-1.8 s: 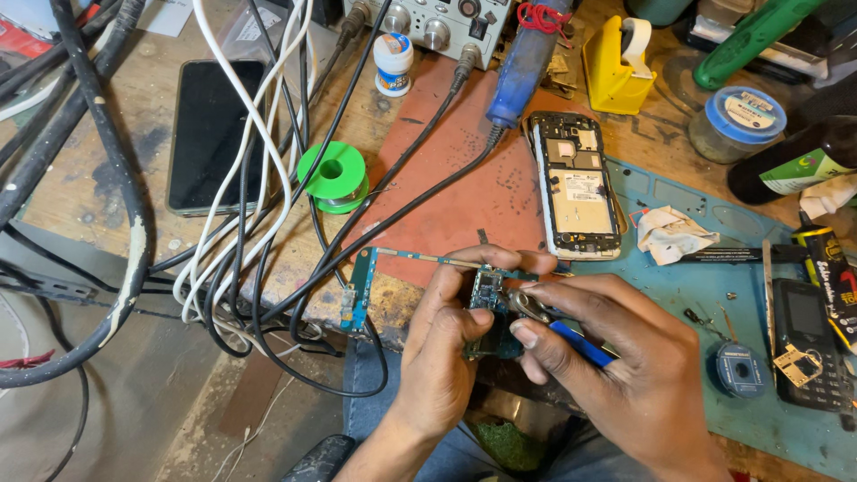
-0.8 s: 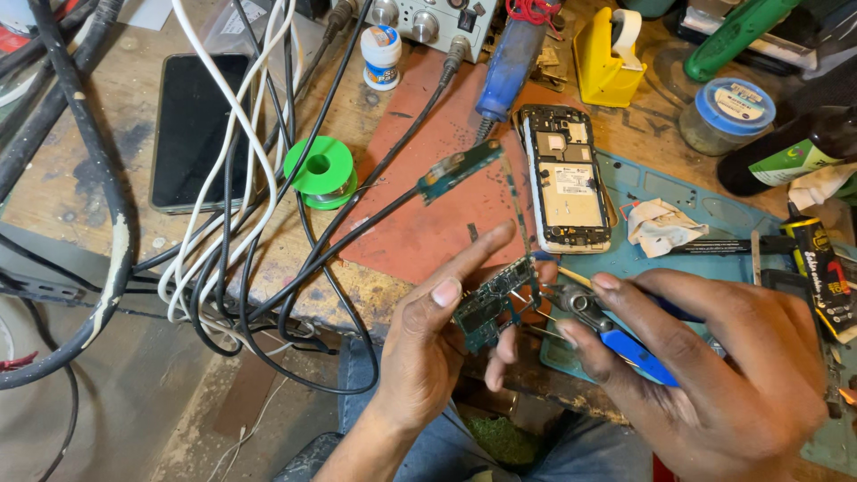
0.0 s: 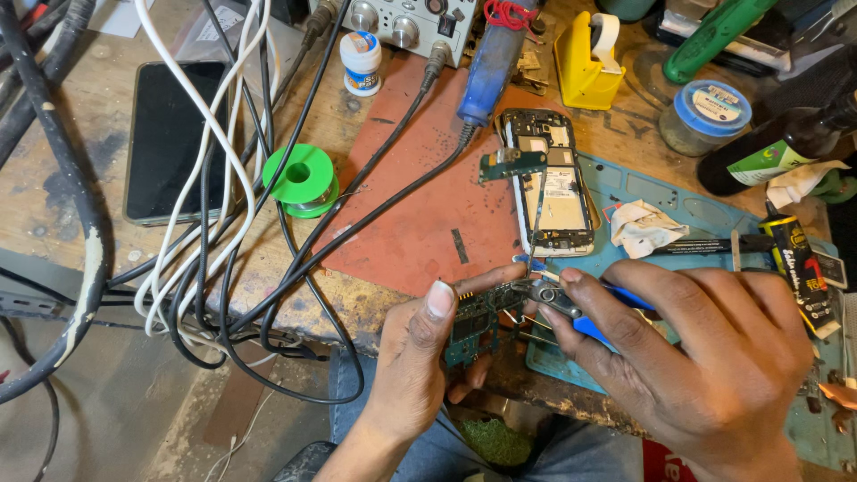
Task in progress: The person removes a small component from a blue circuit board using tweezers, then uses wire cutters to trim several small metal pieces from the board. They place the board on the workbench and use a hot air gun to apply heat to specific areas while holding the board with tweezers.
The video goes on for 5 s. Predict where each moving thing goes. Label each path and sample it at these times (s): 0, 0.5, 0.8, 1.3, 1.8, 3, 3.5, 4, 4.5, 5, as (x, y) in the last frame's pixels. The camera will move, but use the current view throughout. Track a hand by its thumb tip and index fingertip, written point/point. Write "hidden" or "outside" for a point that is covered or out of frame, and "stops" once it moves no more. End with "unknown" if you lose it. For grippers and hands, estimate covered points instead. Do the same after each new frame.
blue circuit board: (475, 321) (481, 347) (482, 348) (489, 350) (486, 361) (487, 362) (499, 356) (504, 344) (509, 347) (508, 354)
blue-handled wire cutters: (578, 311) (558, 327) (556, 332) (568, 328) (585, 333) (584, 342) (582, 333) (585, 330) (575, 330) (567, 337)
left hand: (434, 285)/(514, 277) (469, 320)/(503, 260) (461, 328)/(501, 260) (467, 330)/(500, 258) (439, 337)/(529, 288) (462, 341)/(522, 289) (464, 357)/(511, 278) (472, 361)/(521, 279) (491, 394)/(503, 275) (497, 360)/(517, 298)
right hand: (563, 313)/(579, 276) (543, 334)/(563, 297) (532, 336)/(551, 295) (544, 337)/(553, 293) (560, 343)/(579, 288) (554, 349)/(567, 303) (550, 339)/(565, 294) (554, 336)/(579, 284) (548, 327)/(577, 283) (547, 337)/(570, 293)

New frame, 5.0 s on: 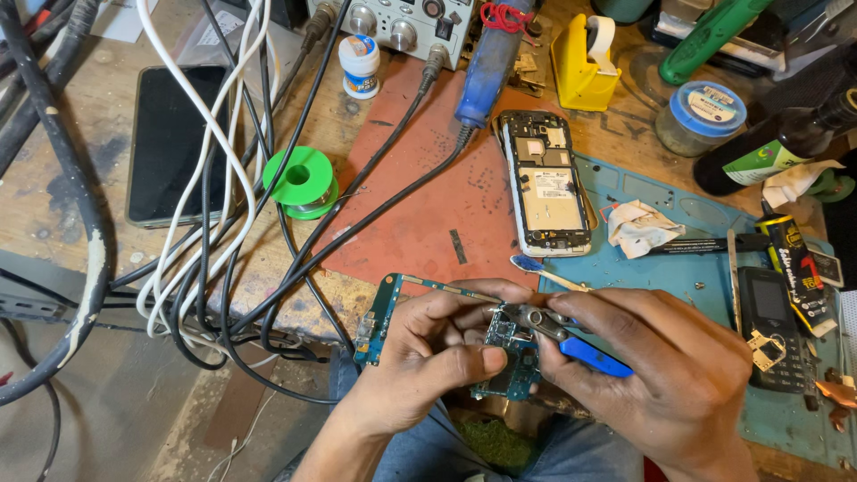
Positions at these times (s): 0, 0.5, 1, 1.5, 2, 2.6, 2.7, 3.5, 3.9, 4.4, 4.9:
blue circuit board: (508, 353) (507, 358) (501, 361) (530, 359) (520, 414) (512, 407) (513, 407) (509, 421) (508, 403) (497, 308) (494, 308)
blue-handled wire cutters: (565, 336) (568, 338) (567, 339) (607, 340) (570, 379) (563, 367) (561, 367) (563, 378) (559, 374) (583, 360) (559, 351)
left hand: (496, 360)/(516, 298) (490, 361)/(513, 300) (470, 358)/(497, 302) (456, 341)/(493, 251) (474, 392)/(546, 337) (456, 379)/(537, 342) (456, 377)/(539, 342) (438, 369)/(540, 363) (460, 369)/(542, 354) (485, 364)/(501, 239) (448, 312)/(511, 242)
right hand: (546, 336)/(568, 292) (546, 341)/(565, 296) (545, 343)/(562, 295) (578, 344)/(597, 298) (562, 397)/(559, 344) (560, 389)/(565, 344) (559, 391)/(563, 344) (549, 391)/(555, 343) (546, 380)/(549, 335) (569, 377)/(580, 309) (550, 367)/(555, 309)

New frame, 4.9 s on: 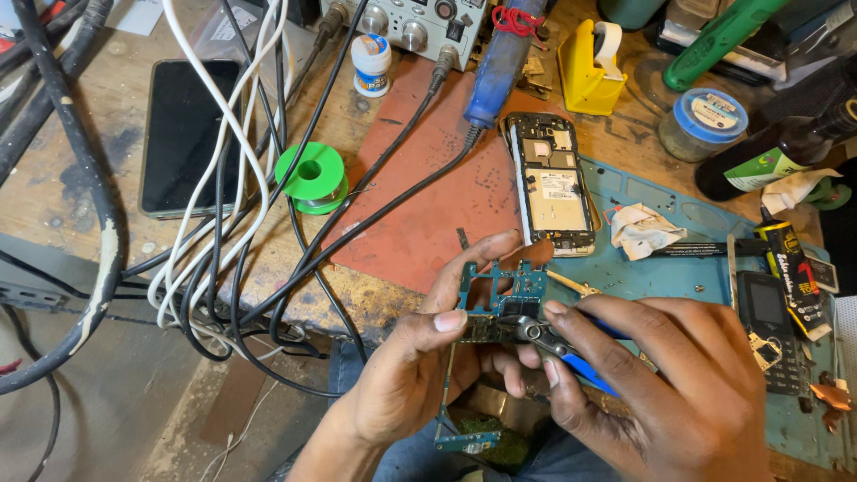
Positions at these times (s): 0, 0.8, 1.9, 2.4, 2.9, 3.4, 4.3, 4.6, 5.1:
blue circuit board: (499, 305) (502, 316) (499, 313) (502, 315) (502, 311) (498, 321) (489, 309) (483, 305) (479, 307)
blue-handled wire cutters: (562, 348) (557, 348) (555, 348) (551, 350) (548, 352) (532, 366) (522, 359) (515, 352) (511, 346)
left hand: (456, 307)/(517, 241) (480, 378)/(515, 252) (481, 356)/(512, 253) (483, 370)/(515, 252) (473, 365)/(515, 263) (469, 279)/(526, 259) (447, 269)/(508, 236) (429, 265)/(494, 228) (426, 265)/(502, 235)
right hand: (553, 365)/(559, 307) (551, 350)/(563, 313) (537, 355)/(560, 305) (534, 357)/(556, 305) (527, 358)/(554, 313) (516, 374)/(543, 330) (501, 361)/(526, 326) (489, 358)/(512, 321) (496, 355)/(509, 329)

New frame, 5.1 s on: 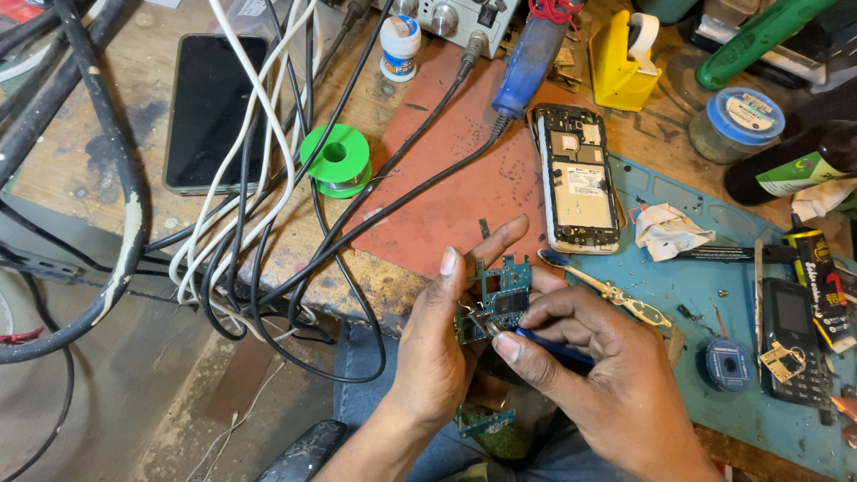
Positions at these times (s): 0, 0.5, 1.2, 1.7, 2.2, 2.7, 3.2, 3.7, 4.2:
blue circuit board: (495, 300) (485, 295) (492, 298) (491, 298) (475, 284) (475, 287) (481, 288) (466, 283) (459, 283)
blue-handled wire cutters: (525, 340) (544, 336) (536, 331) (538, 331) (546, 329) (529, 325) (534, 325) (519, 327) (526, 330)
left hand: (445, 254)/(521, 228) (446, 241)/(514, 228) (459, 250)/(522, 244) (441, 246)/(518, 230) (427, 239)/(493, 215) (427, 246)/(494, 216) (442, 244)/(507, 225) (403, 243)/(481, 212) (410, 251)/(465, 202)
right hand: (509, 349)/(523, 324) (521, 343)/(548, 295) (521, 334)/(543, 293) (513, 339)/(536, 303) (525, 331)/(551, 289) (512, 327)/(542, 282) (518, 330)/(533, 280) (492, 333)/(518, 299) (501, 335)/(528, 300)

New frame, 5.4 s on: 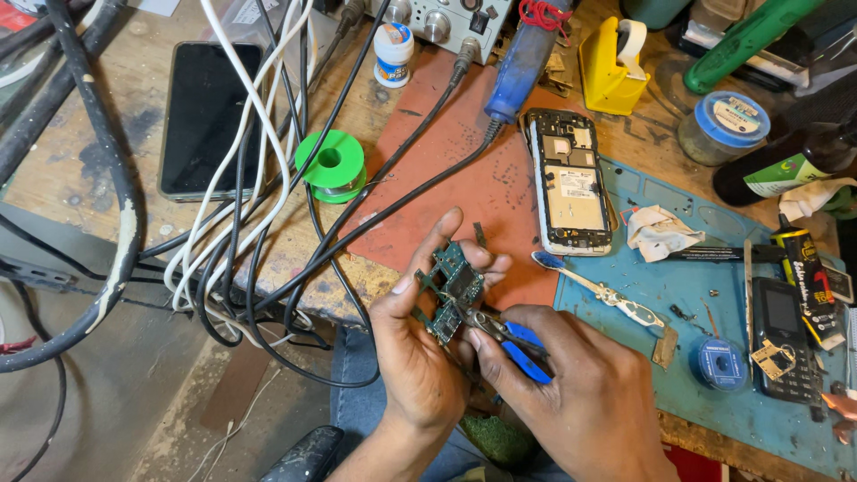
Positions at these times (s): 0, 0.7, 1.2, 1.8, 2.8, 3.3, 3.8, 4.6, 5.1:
blue circuit board: (453, 291) (443, 291) (432, 284) (346, 274) (467, 347) (486, 366) (468, 320) (462, 302) (467, 303)
blue-handled wire cutters: (506, 337) (571, 329) (632, 412) (598, 444) (654, 424) (567, 397) (619, 444) (544, 376) (525, 353)
small bent metal shield piece: hidden (516, 276) (570, 374) hidden hidden hidden hidden hidden hidden
left hand: (401, 278)/(455, 218) (390, 270)/(453, 222) (378, 254)/(453, 214) (251, 241)/(367, 185) (419, 279)/(518, 294) (420, 294)/(533, 316) (407, 277)/(509, 265) (408, 270)/(490, 242) (420, 273)/(496, 245)
right hand: (484, 345)/(511, 320) (543, 332)/(558, 307) (604, 426)/(625, 396) (581, 447)/(609, 411) (618, 422)/(643, 385) (495, 384)/(550, 354) (558, 414)/(597, 402) (525, 393)/(553, 325) (502, 366)/(520, 312)

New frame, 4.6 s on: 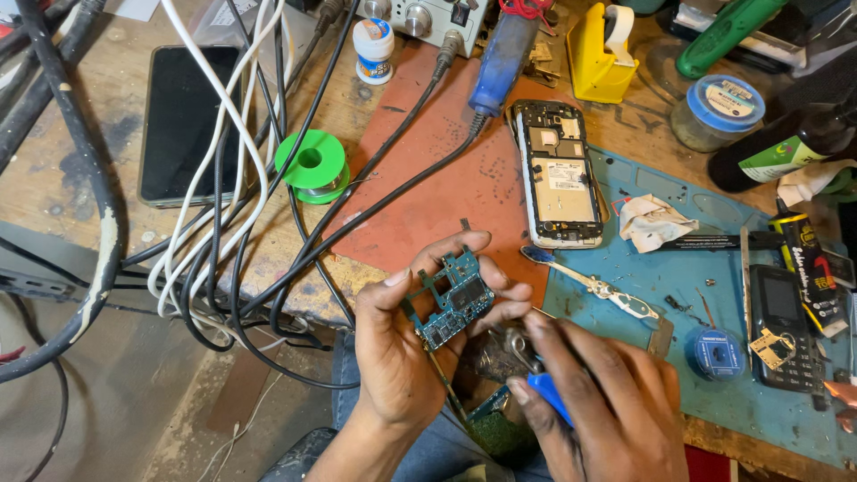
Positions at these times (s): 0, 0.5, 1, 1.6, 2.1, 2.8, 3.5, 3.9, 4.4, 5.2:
blue-handled wire cutters: (538, 372) (518, 350) (520, 350) (517, 350) (515, 358) (513, 351) (537, 347) (553, 391) (607, 451) (596, 431)
left hand: (396, 270)/(480, 239) (409, 272)/(486, 241) (412, 271)/(491, 242) (422, 270)/(497, 242) (414, 264)/(493, 239) (437, 268)/(481, 233) (434, 262)/(479, 230) (404, 260)/(471, 226) (411, 255)/(470, 227) (362, 274)/(470, 246)
right hand: (520, 390)/(546, 321) (496, 363)/(512, 308) (499, 362)/(512, 309) (498, 363)/(510, 310) (493, 366)/(510, 318) (488, 356)/(510, 319) (513, 351)/(528, 309) (529, 397)/(542, 354) (582, 457)/(600, 413) (578, 445)/(603, 396)

